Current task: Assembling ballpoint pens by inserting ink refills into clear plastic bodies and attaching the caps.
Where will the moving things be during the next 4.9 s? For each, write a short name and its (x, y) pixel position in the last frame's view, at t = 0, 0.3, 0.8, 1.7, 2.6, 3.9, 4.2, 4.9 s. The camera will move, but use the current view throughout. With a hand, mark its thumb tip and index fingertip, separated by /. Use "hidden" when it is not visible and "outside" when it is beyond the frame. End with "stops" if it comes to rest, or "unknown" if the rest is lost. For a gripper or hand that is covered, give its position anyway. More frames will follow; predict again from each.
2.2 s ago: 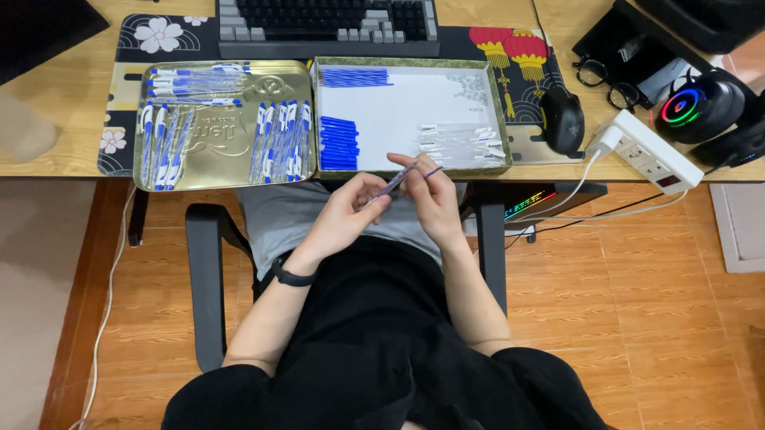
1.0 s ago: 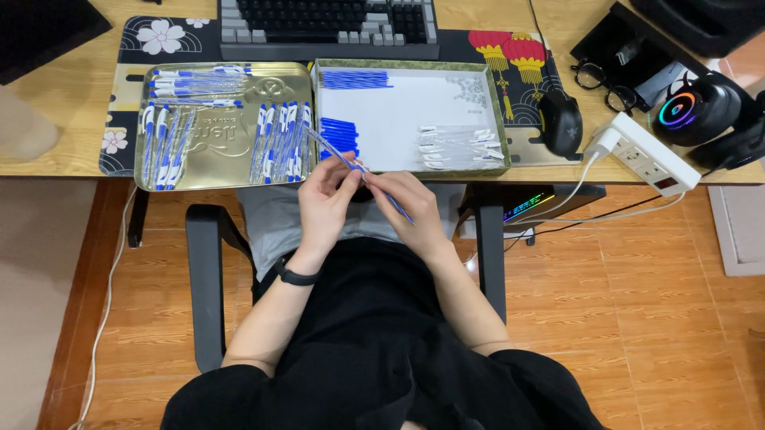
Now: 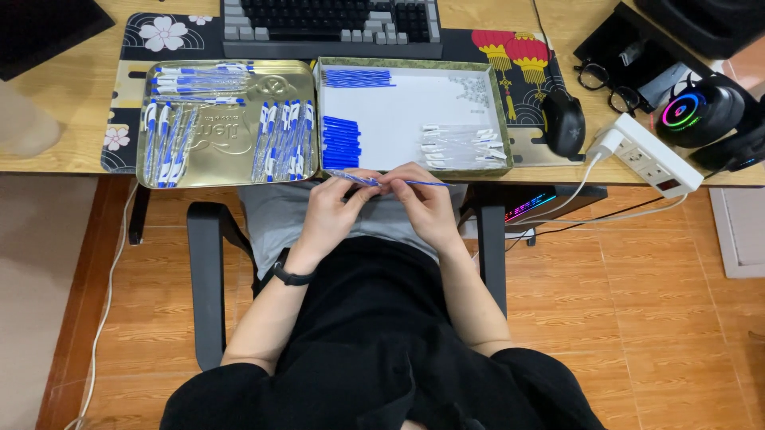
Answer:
clear pen body with white grip: (353, 178) (353, 178) (331, 175) (327, 167) (329, 167) (307, 151) (302, 149) (258, 146)
thin blue ink refill: (418, 183) (420, 184) (434, 159) (421, 165) (424, 162) (445, 165) (469, 160) (329, 121)
blue pen cap: hidden hidden (371, 171) (380, 170) (385, 167) (399, 164) (419, 150) (340, 129)
thin blue ink refill: (354, 178) (354, 178) (335, 175) (331, 167) (333, 167) (316, 152) (308, 150) (262, 146)
left hand: (378, 185)/(380, 177) (379, 185)/(381, 178) (368, 179)/(366, 163) (356, 170)/(356, 158) (351, 168)/(352, 160) (316, 151)/(325, 146) (304, 149)/(321, 148) (255, 142)/(275, 140)
right hand: (392, 178)/(379, 180) (397, 178)/(379, 181) (417, 169)/(399, 153) (393, 173)/(391, 169) (400, 168)/(398, 162) (419, 166)/(418, 159) (437, 153)/(435, 145) (334, 136)/(333, 132)

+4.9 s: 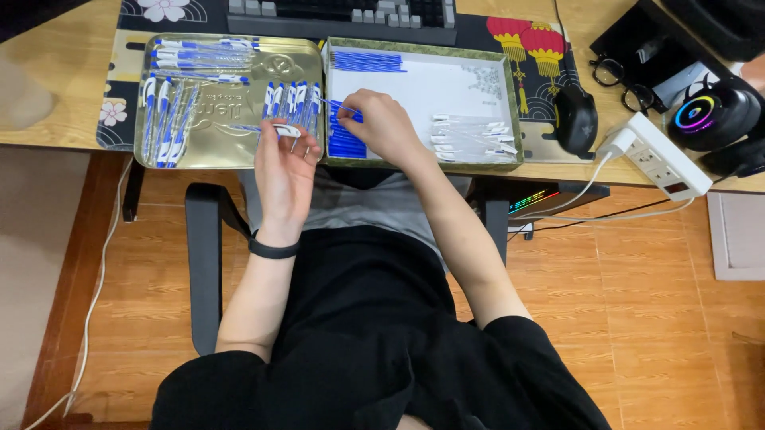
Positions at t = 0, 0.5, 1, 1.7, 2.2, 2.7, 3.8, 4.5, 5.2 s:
clear pen body with white grip: (265, 129) (270, 126) (278, 127) (278, 118) (263, 121) (255, 119) (267, 118) (275, 119) (275, 118)
thin blue ink refill: (339, 105) (346, 97) (349, 133) (340, 147) (365, 141) (443, 60) hidden (404, 39) (405, 37)
thin blue ink refill: (270, 129) (275, 126) (284, 128) (292, 126) (326, 140) (407, 69) (360, 61) hidden hidden
left hand: (262, 124)/(283, 123) (271, 121)/(292, 118) (288, 124)/(302, 125) (296, 127)/(312, 121) (273, 118)/(294, 115) (270, 117)/(288, 116) (284, 121)/(304, 124) (293, 122)/(310, 127) (291, 122)/(310, 126)
right hand: (343, 122)/(343, 117) (341, 108)/(338, 105) (331, 137)/(330, 121) (330, 157)/(333, 146) (352, 151)/(355, 145) (435, 69)/(438, 79) (383, 56)/(394, 55) (419, 51)/(424, 66) (424, 54)/(422, 70)

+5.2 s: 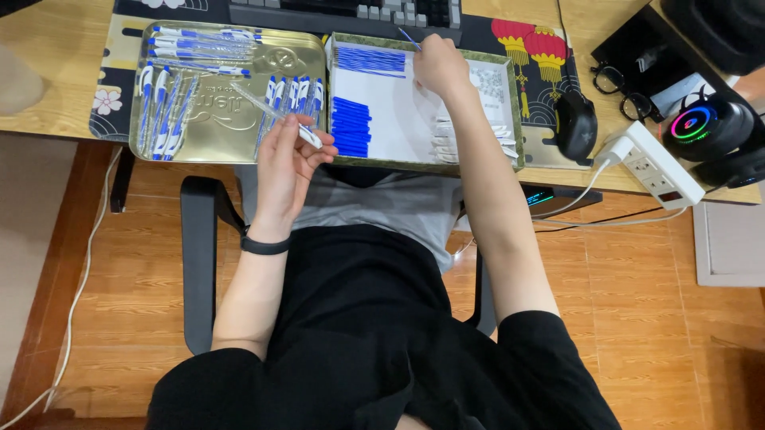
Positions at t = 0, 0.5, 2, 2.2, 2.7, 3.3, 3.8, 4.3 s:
clear pen body with white grip: (277, 115) (274, 115) (291, 122) (305, 124) (340, 55) (340, 56) (349, 66) (352, 69)
thin blue ink refill: (409, 37) hidden hidden hidden (394, 107) (398, 96) (411, 131) (403, 124)
left hand: (294, 119)/(313, 124) (287, 118)/(308, 123) (320, 129)/(331, 117) (334, 136)/(344, 121) (370, 76)/(379, 66) (370, 67)/(381, 65) (358, 98)/(364, 87) (360, 100)/(366, 86)
right hand: (428, 55)/(425, 71) (411, 69)/(405, 67) (396, 69)/(391, 84) (374, 139)/(365, 132) (375, 112)/(387, 101) (391, 96)/(391, 93) (429, 143)/(425, 147) (429, 139)/(423, 142)

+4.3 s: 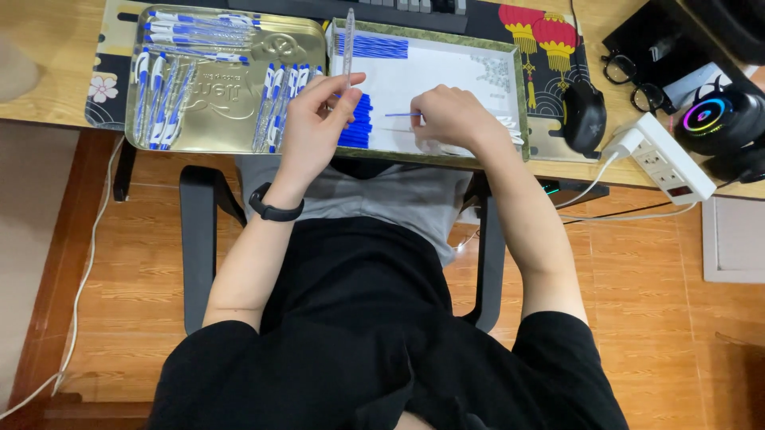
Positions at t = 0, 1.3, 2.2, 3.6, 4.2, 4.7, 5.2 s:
clear pen body with white grip: (348, 57) (474, 118) hidden hidden hidden hidden hidden
thin blue ink refill: (403, 115) (504, 97) (506, 94) (454, 154) (436, 165) (422, 182) (422, 188)
clear pen body with white grip: hidden hidden hidden (319, 168) (367, 170) (377, 159) (380, 162)
left hand: (356, 90)/(363, 76) (466, 121)/(465, 112) (334, 57)/(334, 51) (318, 132)/(329, 112) (370, 149)/(382, 136) (366, 145)/(367, 130) (370, 146)/(370, 129)
right hand: (429, 131)/(423, 134) (490, 115)/(490, 118) (492, 103)/(478, 114) (446, 150)/(417, 171) (414, 150)/(405, 141) (396, 164)/(384, 153) (396, 166)/(388, 151)

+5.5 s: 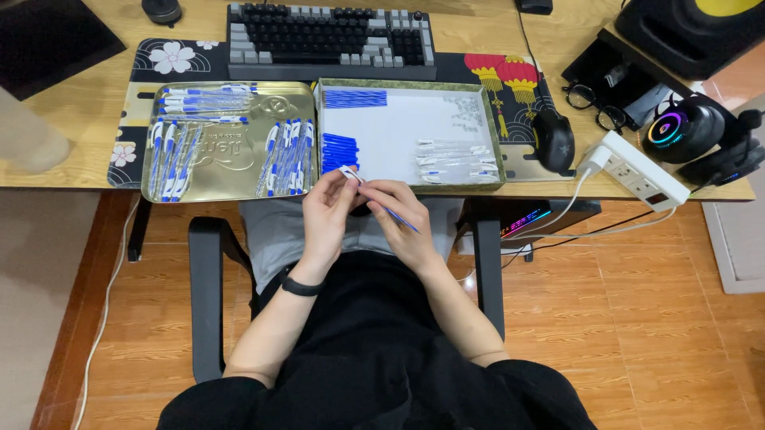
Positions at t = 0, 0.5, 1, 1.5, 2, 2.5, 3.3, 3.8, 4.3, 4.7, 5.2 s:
thin blue ink refill: (397, 215) (395, 214) (395, 214) (412, 196) (410, 190) (418, 176) (420, 182) (432, 179) (436, 178) (455, 173) (444, 184)
clear pen body with white grip: (365, 188) (362, 186) (364, 189) (375, 203) (374, 204) (376, 208) (376, 208) (380, 211) (381, 212) (386, 217) (362, 196)
blue pen cap: hidden hidden hidden hidden (365, 175) (385, 186) (388, 189) (395, 191) (399, 191) (414, 186) (401, 200)
left hand: (353, 180)/(353, 167) (357, 182)/(349, 166) (362, 186)/(353, 168) (371, 196)/(365, 175) (373, 197)/(369, 176) (388, 207)/(379, 189) (389, 210)/(381, 194) (390, 213)/(387, 197) (392, 217)/(394, 198) (396, 219)/(399, 203) (370, 197)/(370, 185)
right hand: (369, 200)/(361, 186) (370, 195)/(363, 183) (370, 196)/(364, 185) (378, 192)/(375, 188) (397, 181)/(378, 189) (406, 180)/(386, 174) (387, 186)/(389, 180) (402, 181)/(400, 178) (408, 180)/(404, 177) (428, 172)/(420, 171) (414, 184)/(408, 182)

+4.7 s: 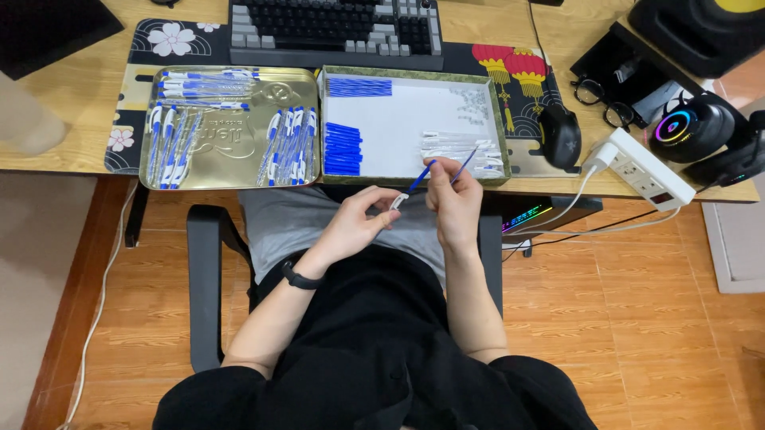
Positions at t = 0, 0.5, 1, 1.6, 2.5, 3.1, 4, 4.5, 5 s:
thin blue ink refill: (463, 166) (451, 177) (444, 179) (436, 181) (476, 90) (429, 96) (349, 105) (364, 210) (438, 128)
clear pen body with white grip: (390, 209) (366, 187) (366, 193) (359, 191) (364, 185) (369, 190) (341, 200) (322, 207) (378, 160)
blue pen cap: (420, 178) (406, 192) (402, 190) (394, 187) (458, 102) (362, 111) hidden hidden hidden
left hand: (400, 211)/(404, 195) (375, 188)/(375, 176) (388, 192)/(391, 194) (382, 191)/(384, 185) (379, 182)/(389, 176) (385, 188)/(393, 183) (364, 179)/(372, 212) (284, 178)/(307, 198) (329, 190)/(358, 172)
right hand: (434, 164)/(427, 163) (420, 176)/(414, 174) (412, 182)/(406, 178) (407, 187)/(399, 182) (462, 105)/(462, 108) (374, 109)/(372, 114) (335, 108)/(357, 122) (352, 223)/(349, 227) (395, 149)/(388, 147)

